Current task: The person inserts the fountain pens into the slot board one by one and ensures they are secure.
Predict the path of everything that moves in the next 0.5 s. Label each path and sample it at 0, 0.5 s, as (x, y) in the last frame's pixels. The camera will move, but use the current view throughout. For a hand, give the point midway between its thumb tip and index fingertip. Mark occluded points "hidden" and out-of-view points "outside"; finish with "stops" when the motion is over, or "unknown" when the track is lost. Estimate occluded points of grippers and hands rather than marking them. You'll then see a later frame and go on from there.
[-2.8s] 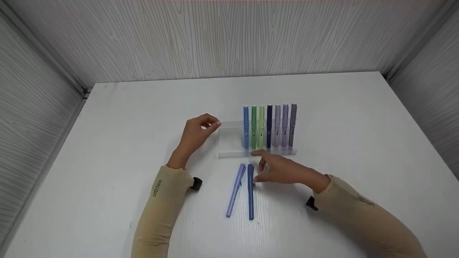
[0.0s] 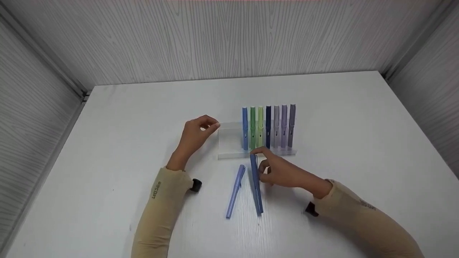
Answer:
dark blue fountain pen: (257, 183) (259, 174)
right hand: (251, 161) (255, 152)

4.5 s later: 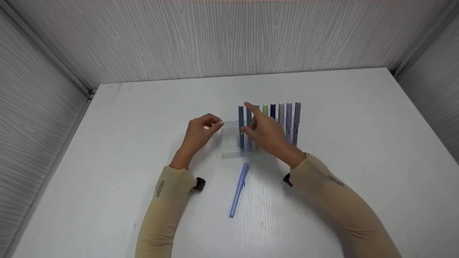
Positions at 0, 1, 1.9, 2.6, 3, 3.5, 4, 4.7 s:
light periwinkle fountain pen: (240, 190) (240, 190) (240, 190) (239, 189) (239, 190) (241, 189) (248, 183) (251, 175)
right hand: (240, 113) (244, 153) (242, 169) (242, 171) (240, 171) (243, 170) (245, 161) (248, 153)

